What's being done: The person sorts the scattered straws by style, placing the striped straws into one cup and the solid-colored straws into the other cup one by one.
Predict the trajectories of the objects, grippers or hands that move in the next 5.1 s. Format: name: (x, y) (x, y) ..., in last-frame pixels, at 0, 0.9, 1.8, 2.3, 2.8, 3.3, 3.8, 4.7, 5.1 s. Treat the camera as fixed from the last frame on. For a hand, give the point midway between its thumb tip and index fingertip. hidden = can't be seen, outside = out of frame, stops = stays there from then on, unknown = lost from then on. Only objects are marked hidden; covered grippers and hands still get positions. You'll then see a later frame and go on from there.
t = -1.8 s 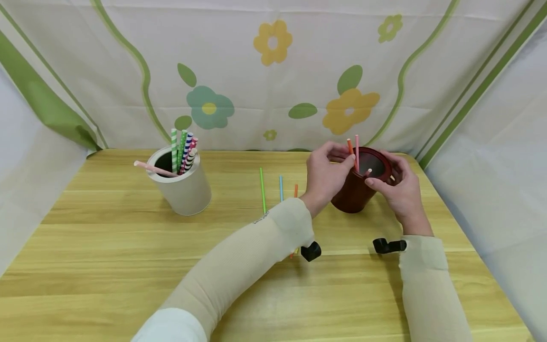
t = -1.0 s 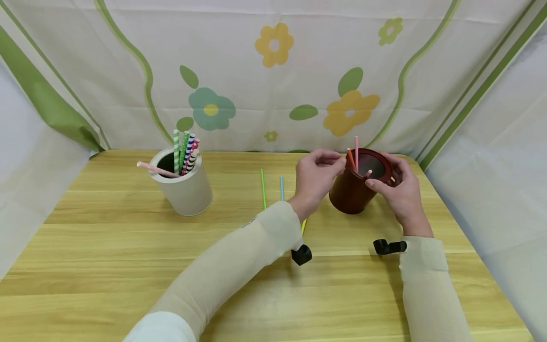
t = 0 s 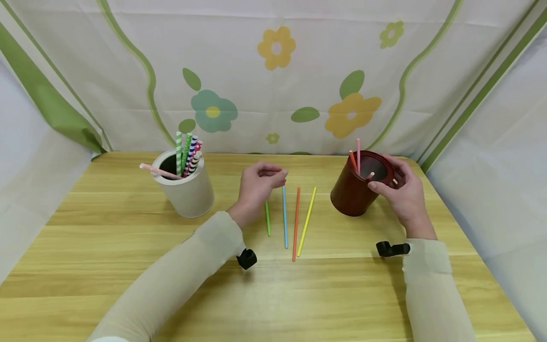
green straw: (268, 215) (268, 215) (266, 203) (266, 203) (265, 199) (265, 194) (260, 193) (277, 173) (283, 167)
left hand: (284, 171) (264, 186) (263, 193) (264, 192) (263, 185) (258, 179) (254, 177) (272, 157) (278, 152)

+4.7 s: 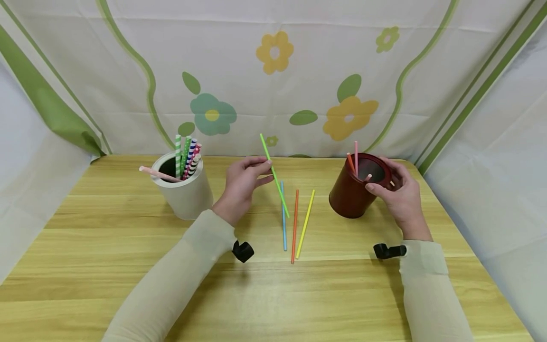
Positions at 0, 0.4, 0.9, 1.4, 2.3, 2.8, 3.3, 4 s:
green straw: (275, 176) (281, 170) (284, 166) (296, 146) (332, 129) (344, 138) (346, 148) (351, 161)
left hand: (270, 160) (277, 154) (280, 150) (292, 133) (329, 116) (343, 128) (345, 137) (351, 153)

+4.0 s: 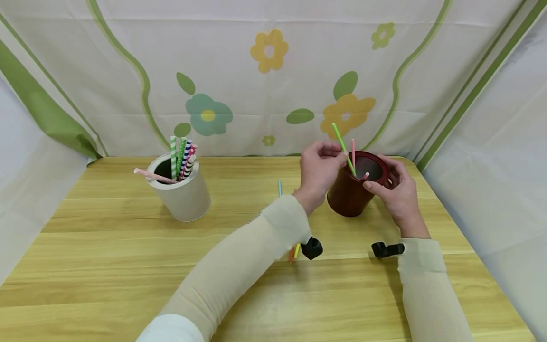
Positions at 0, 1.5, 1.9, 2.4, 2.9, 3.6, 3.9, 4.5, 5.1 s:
blue straw: (279, 189) (279, 189) (279, 189) (279, 189) (279, 214) (279, 213) (278, 213) (275, 204) (276, 191)
left hand: (347, 151) (284, 183) (280, 195) (281, 197) (279, 198) (280, 195) (279, 191) (275, 183) (272, 172)

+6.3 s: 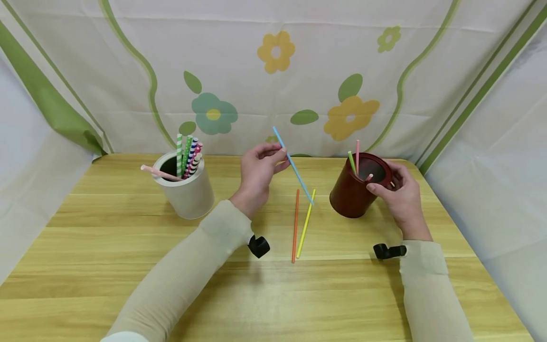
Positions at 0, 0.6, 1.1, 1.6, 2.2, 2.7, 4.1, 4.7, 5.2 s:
blue straw: (293, 166) (306, 147) (323, 135) (334, 143) (349, 158) (353, 161) stops
left hand: (286, 149) (296, 130) (313, 118) (327, 129) (348, 148) (355, 156) (331, 166) (308, 181) (296, 195)

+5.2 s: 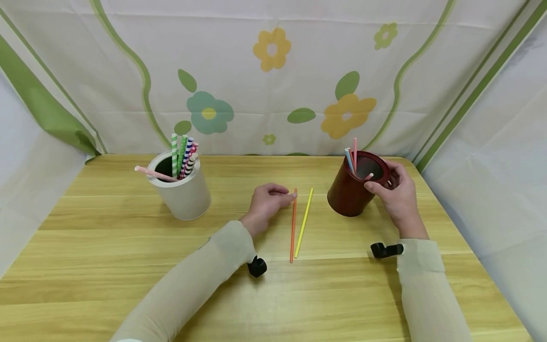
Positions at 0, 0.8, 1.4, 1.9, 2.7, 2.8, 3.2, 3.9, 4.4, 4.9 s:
orange straw: (293, 225) (293, 225) (293, 224) (287, 224) (292, 217) (292, 216) (291, 215) (287, 214) (287, 212) (293, 210)
yellow straw: (303, 222) (303, 222) (303, 222) (303, 222) (303, 222) (306, 223) (320, 227) stops
left hand: (293, 194) (295, 201) (296, 204) (289, 203) (289, 191) (288, 189) (286, 187) (284, 187) (281, 184) (285, 182)

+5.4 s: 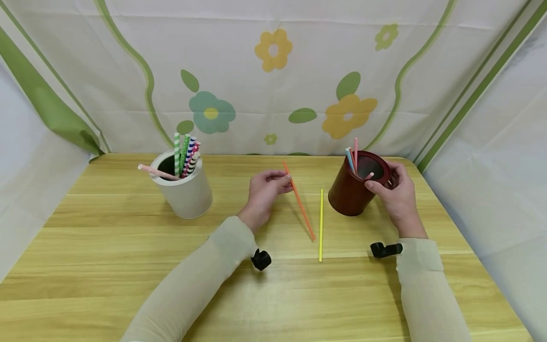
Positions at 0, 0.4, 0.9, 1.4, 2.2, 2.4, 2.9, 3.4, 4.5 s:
orange straw: (299, 200) (309, 182) (312, 147) (331, 141) (349, 159) (352, 160) stops
left hand: (290, 175) (296, 159) (297, 126) (318, 121) (345, 147) (349, 151) (355, 159) (354, 163) (328, 201)

